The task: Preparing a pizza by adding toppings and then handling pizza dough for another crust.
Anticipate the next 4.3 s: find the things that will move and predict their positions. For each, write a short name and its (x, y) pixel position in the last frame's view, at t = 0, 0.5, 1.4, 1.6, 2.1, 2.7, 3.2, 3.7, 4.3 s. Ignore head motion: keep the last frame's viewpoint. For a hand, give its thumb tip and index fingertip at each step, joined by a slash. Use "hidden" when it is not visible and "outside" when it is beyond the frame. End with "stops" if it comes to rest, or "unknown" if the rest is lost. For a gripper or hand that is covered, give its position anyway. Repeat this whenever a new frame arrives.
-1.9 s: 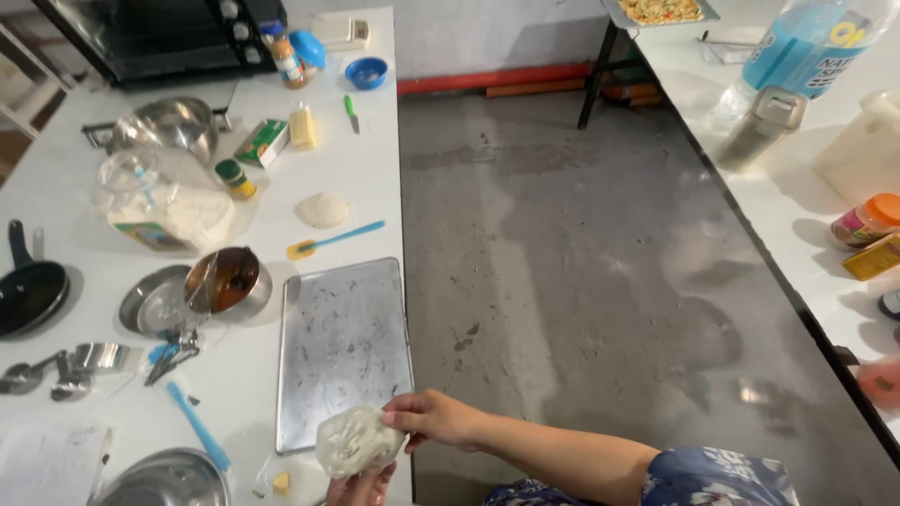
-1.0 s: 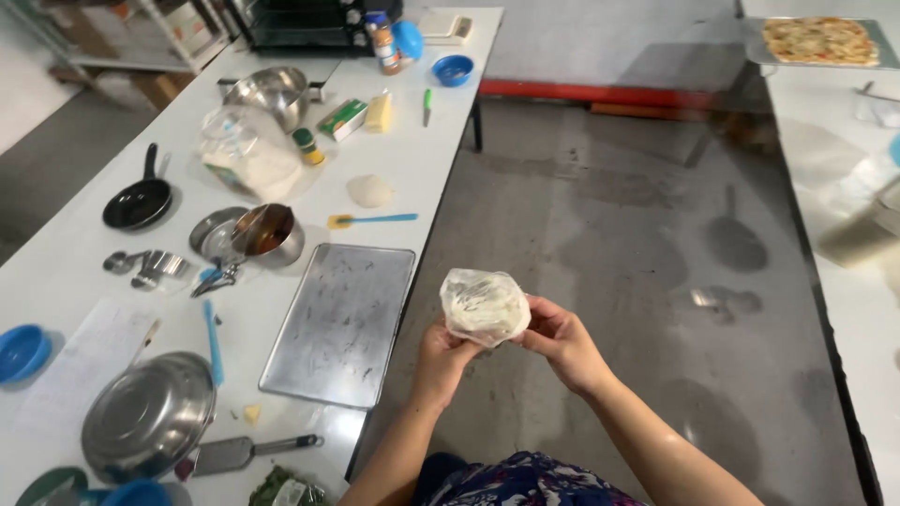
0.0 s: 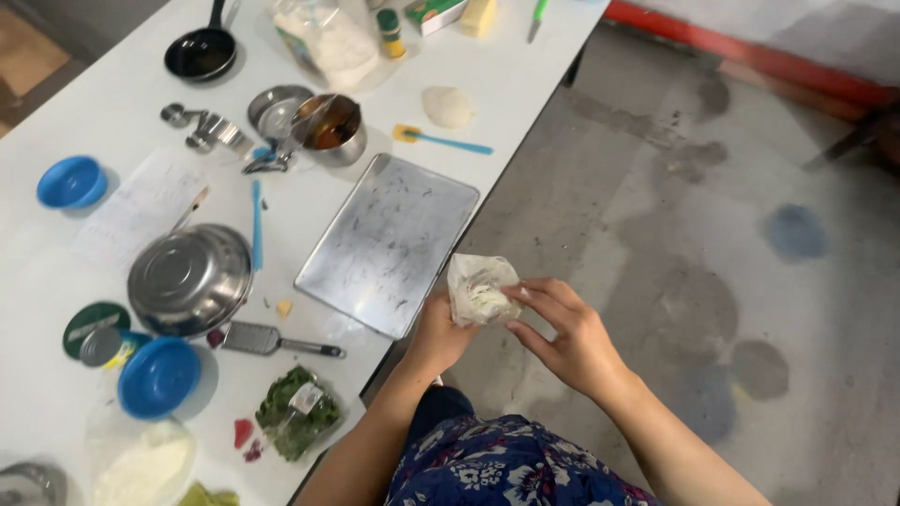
small clear plastic bag of white shortening: (482, 290) (416, 311) (319, 305) (273, 336) (253, 305) (225, 285) stops
left hand: (489, 315)/(487, 293) (428, 327)/(424, 314) (336, 325)/(329, 318) (298, 344)/(286, 340) (263, 319)/(253, 315) (336, 346)/(292, 324) (338, 346)/(298, 331) (342, 339)/(296, 327) (341, 347)/(300, 326)
right hand: (508, 326)/(505, 289) (437, 327)/(428, 305) (367, 270)/(367, 273) (378, 210)/(372, 226) (341, 237)/(338, 237) (355, 209)/(340, 202) (329, 296)/(312, 285) (353, 306)/(343, 283) (386, 317)/(378, 287)

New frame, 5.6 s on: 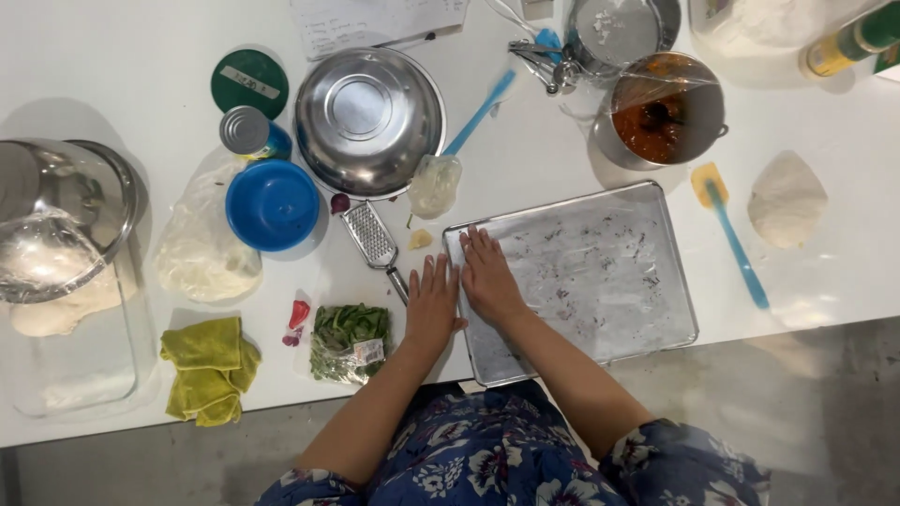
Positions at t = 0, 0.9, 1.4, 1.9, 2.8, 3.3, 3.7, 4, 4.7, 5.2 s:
small clear plastic bag of white shortening: (435, 186) (435, 186) (435, 186) (435, 186) (435, 186) (435, 186) (435, 186) (456, 174) (484, 170) (491, 171)
left hand: (462, 323)/(462, 266) (466, 328)/(459, 256) (467, 326)/(458, 253) (468, 327)/(456, 255) (470, 330)/(455, 257) (454, 250)/(445, 241) (407, 181)/(410, 171) (422, 174)/(424, 162) (473, 181)/(473, 163) (489, 168)/(487, 177)
right hand: (466, 266)/(465, 236) (490, 303)/(506, 268) (510, 317)/(530, 283) (617, 266)/(636, 252) (530, 336)/(520, 305) (548, 318)/(543, 287) (565, 332)/(554, 299) (573, 312)/(573, 288) (500, 185)/(494, 163) (522, 182)/(511, 162)

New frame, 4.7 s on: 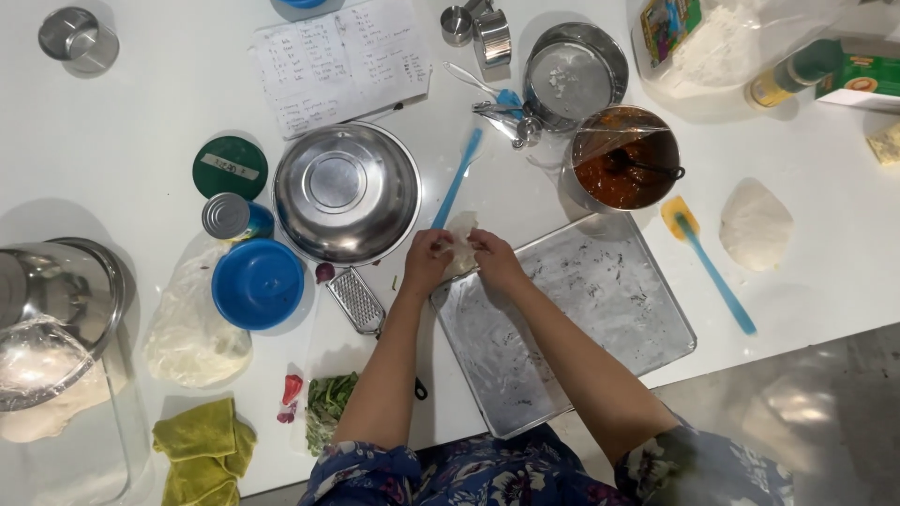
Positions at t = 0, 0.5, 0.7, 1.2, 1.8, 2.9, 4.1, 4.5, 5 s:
small clear plastic bag of white shortening: (460, 246) (465, 251) (467, 255) (468, 277) (418, 267) (430, 259) stops
left hand: (451, 254)/(449, 238) (464, 245)/(463, 252) (458, 247)/(461, 241) (464, 264)/(465, 267) (409, 262)/(403, 244) (491, 438)/(471, 382) (495, 454)/(479, 381) (495, 451)/(472, 374) (501, 455)/(472, 378)
right hand: (478, 255)/(470, 234) (497, 256)/(484, 238) (496, 257)/(483, 241) (478, 292)/(475, 265) (612, 366)/(606, 337) (629, 405)/(640, 379) (631, 350)/(664, 325) (591, 380)/(605, 340) (597, 345)/(613, 312)

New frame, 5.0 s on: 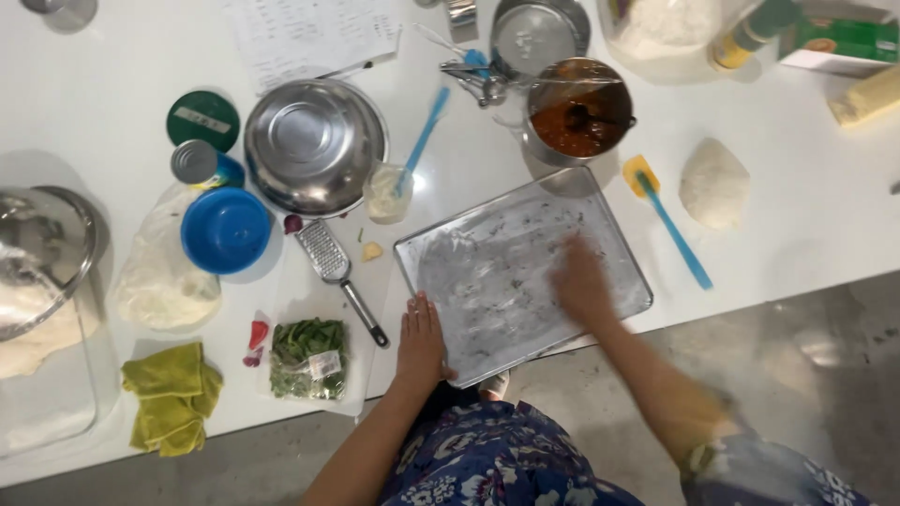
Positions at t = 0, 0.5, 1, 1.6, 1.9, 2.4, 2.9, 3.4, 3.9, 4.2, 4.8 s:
left hand: (454, 373)/(428, 299) (455, 375)/(427, 301) (457, 367)/(436, 296) (455, 367)/(433, 297) (455, 367)/(429, 297) (457, 371)/(431, 294) (462, 365)/(440, 288) stops
right hand: (552, 271)/(568, 238) (506, 242)/(500, 215) (477, 241)/(492, 216) (451, 258)/(470, 230) (565, 209)/(586, 187) (439, 291)/(431, 265) (473, 296)/(464, 267) (587, 286)/(629, 267) (613, 306)/(638, 284) (501, 378)/(496, 350) (476, 352)/(476, 337)

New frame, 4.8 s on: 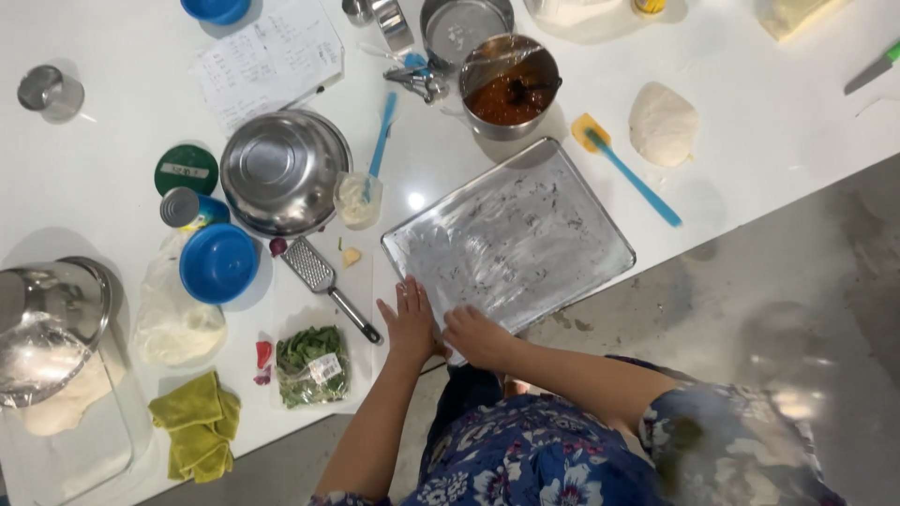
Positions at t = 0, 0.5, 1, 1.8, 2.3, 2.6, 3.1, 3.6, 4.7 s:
left hand: (449, 359)/(415, 286) (445, 355)/(417, 285) (458, 350)/(461, 317) (465, 352)/(451, 332) (440, 367)/(421, 323) (435, 353)/(424, 314) (451, 368)/(431, 319) stops
right hand: (462, 343)/(461, 329) (490, 261)/(504, 231) (453, 269)/(436, 265) (466, 255)/(450, 270) (533, 301)/(533, 268) (511, 323)/(518, 295) (499, 326)/(497, 299) (510, 305)/(512, 280) (562, 272)/(561, 242)

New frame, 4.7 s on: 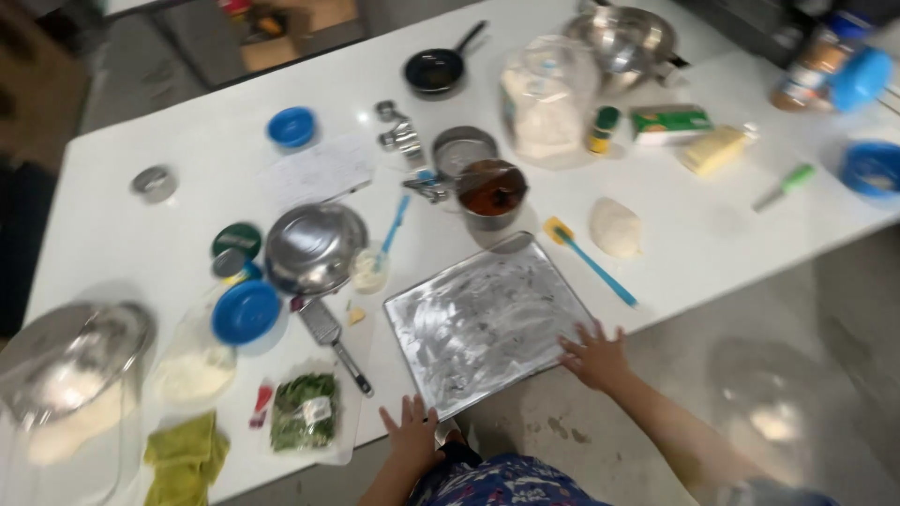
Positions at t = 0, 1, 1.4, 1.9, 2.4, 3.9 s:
ball of pizza dough: (615, 228) (615, 228) (615, 228) (615, 228) (615, 228) (656, 202)
left hand: (443, 458)/(433, 409) (460, 478)/(449, 439) (461, 459)/(450, 442) (418, 437)/(421, 416) (529, 339)/(524, 331) (634, 162)/(651, 186)
right hand: (559, 363)/(558, 338) (554, 368)/(577, 350) (559, 361)/(572, 364) (554, 377)/(563, 389) (656, 234)/(664, 238) (688, 180)/(655, 194)

